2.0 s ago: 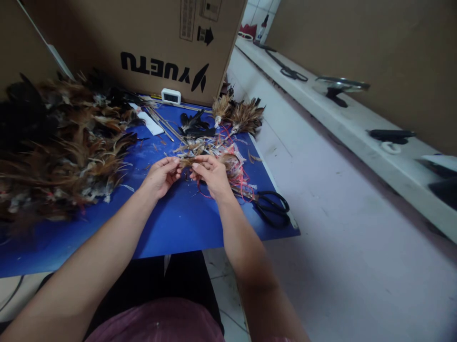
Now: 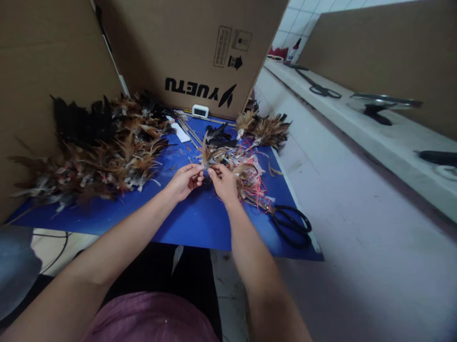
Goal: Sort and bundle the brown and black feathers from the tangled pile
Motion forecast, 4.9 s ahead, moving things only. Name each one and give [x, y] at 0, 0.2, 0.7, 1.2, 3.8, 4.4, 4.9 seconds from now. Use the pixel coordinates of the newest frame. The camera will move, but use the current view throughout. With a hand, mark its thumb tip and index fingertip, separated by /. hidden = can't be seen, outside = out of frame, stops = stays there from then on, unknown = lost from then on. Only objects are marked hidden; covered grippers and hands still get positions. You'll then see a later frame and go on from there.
small brown feather bunch: [206, 155] [181, 153] [74, 114] hidden hidden hidden hidden
left hand: [204, 168]/[200, 170] [181, 171]/[175, 172] [76, 134]/[66, 132] [105, 149]/[105, 145] [139, 183]/[145, 170] [219, 175]/[222, 158] [188, 170]/[193, 166]
right hand: [209, 169]/[208, 169] [207, 173]/[205, 172] [205, 178]/[202, 175] [205, 180]/[201, 180] [213, 179]/[208, 176] [224, 168]/[220, 163] [215, 168]/[213, 166]

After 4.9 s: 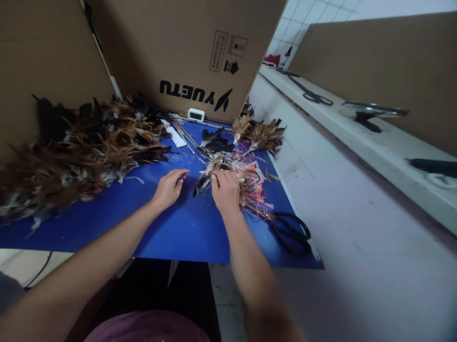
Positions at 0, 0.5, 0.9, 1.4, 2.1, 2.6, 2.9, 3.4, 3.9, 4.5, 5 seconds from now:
thick black feather bunch: [215, 142] [215, 142] [215, 142] [215, 142] [215, 142] [215, 142] [215, 142] [215, 142] [216, 142] [209, 146] [182, 138]
left hand: [185, 177]/[190, 172] [203, 182]/[206, 167] [202, 187]/[207, 184] [191, 178]/[193, 168] [191, 169]/[194, 159] [190, 180]/[196, 177] [188, 182]/[196, 178] [195, 187]/[202, 187] [196, 188]/[202, 188] [187, 159]/[193, 160] [176, 154]/[181, 160]

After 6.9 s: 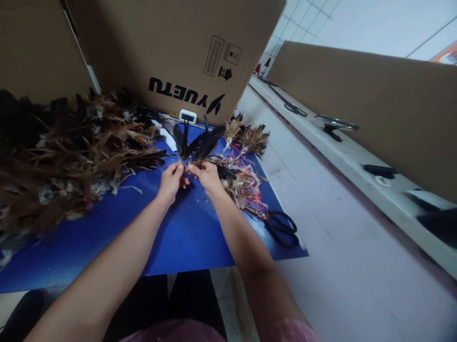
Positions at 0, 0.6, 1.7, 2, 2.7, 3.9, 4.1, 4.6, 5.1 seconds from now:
thick black feather bunch: [193, 143] [188, 139] [140, 146] stops
thin bunch of long black feathers: hidden hidden hidden [196, 166] [190, 134] [179, 127] [176, 124] [190, 134] [204, 147]
left hand: [186, 164]/[186, 168] [181, 160]/[181, 167] [181, 165]/[185, 157] [186, 169]/[190, 167] [177, 165]/[179, 165] [175, 164]/[175, 167] [172, 162]/[173, 165] [177, 165]/[178, 167] [183, 170]/[183, 174]
right hand: [187, 165]/[191, 168] [196, 164]/[195, 168] [217, 163]/[212, 161] [208, 163]/[200, 162] [215, 171]/[211, 168] [204, 163]/[207, 162] [204, 164]/[206, 165] [201, 166]/[202, 166] [202, 167]/[203, 167]

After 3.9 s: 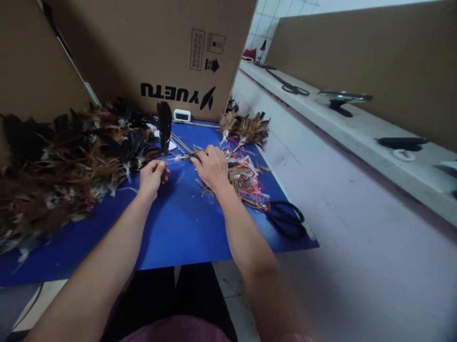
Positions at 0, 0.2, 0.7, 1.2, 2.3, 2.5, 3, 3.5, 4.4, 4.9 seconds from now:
thin bunch of long black feathers: [165, 126] [161, 124] [177, 132] [192, 142] [192, 141] [192, 141] [186, 142] [177, 137] stops
left hand: [165, 163]/[167, 166] [162, 161]/[165, 164] [167, 163]/[170, 165] [174, 168]/[175, 172] [183, 170]/[182, 175] [183, 172]/[182, 177] [183, 171]/[180, 176] [179, 167]/[176, 172] stops
right hand: [192, 158]/[197, 157] [193, 159]/[197, 160] [190, 162]/[193, 162] [192, 162]/[195, 162] [179, 166]/[183, 172] [180, 166]/[184, 173] [185, 164]/[187, 170] [218, 169]/[211, 167] [229, 146]/[222, 142] [216, 146]/[220, 146]

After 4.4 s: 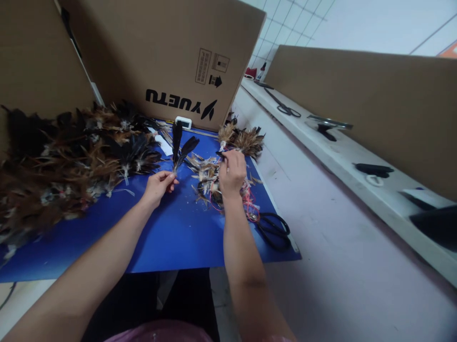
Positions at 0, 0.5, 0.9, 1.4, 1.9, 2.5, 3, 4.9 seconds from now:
thin bunch of long black feathers: [181, 146] [179, 146] [183, 148] [188, 153] [192, 155] [196, 157] stops
large tied brown feather bundle: [248, 143] [248, 143] [248, 143] [248, 143] [248, 143] [248, 143] [248, 143] [258, 130]
right hand: [226, 158]/[220, 154] [214, 157]/[218, 157] [208, 159]/[213, 161] [181, 172]/[183, 175] [182, 171]/[181, 176] [180, 172]/[181, 176] [179, 173]/[182, 178] [252, 139]/[249, 139]

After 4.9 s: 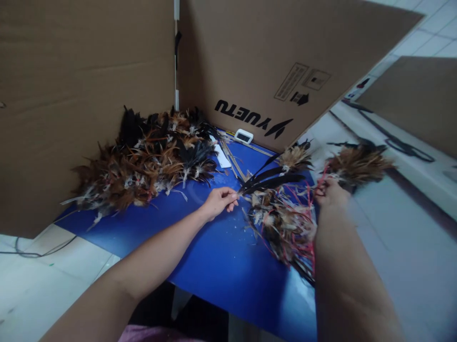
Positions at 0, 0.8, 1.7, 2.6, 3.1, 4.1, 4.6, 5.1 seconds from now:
thin bunch of long black feathers: [266, 180] [256, 169] [256, 168] [257, 170] [257, 169] [253, 165] [271, 185] [272, 190]
large tied brown feather bundle: [355, 165] [322, 124] [326, 134] hidden hidden [341, 182] stops
left hand: [242, 194]/[237, 200] [240, 192]/[235, 195] [240, 192]/[235, 195] [240, 192]/[236, 195] [239, 192]/[236, 195] [241, 192]/[236, 194] [247, 202]/[241, 204] [248, 206]/[242, 210]
right hand: [337, 174]/[333, 172] [289, 170]/[298, 170] [290, 161]/[293, 162] unknown

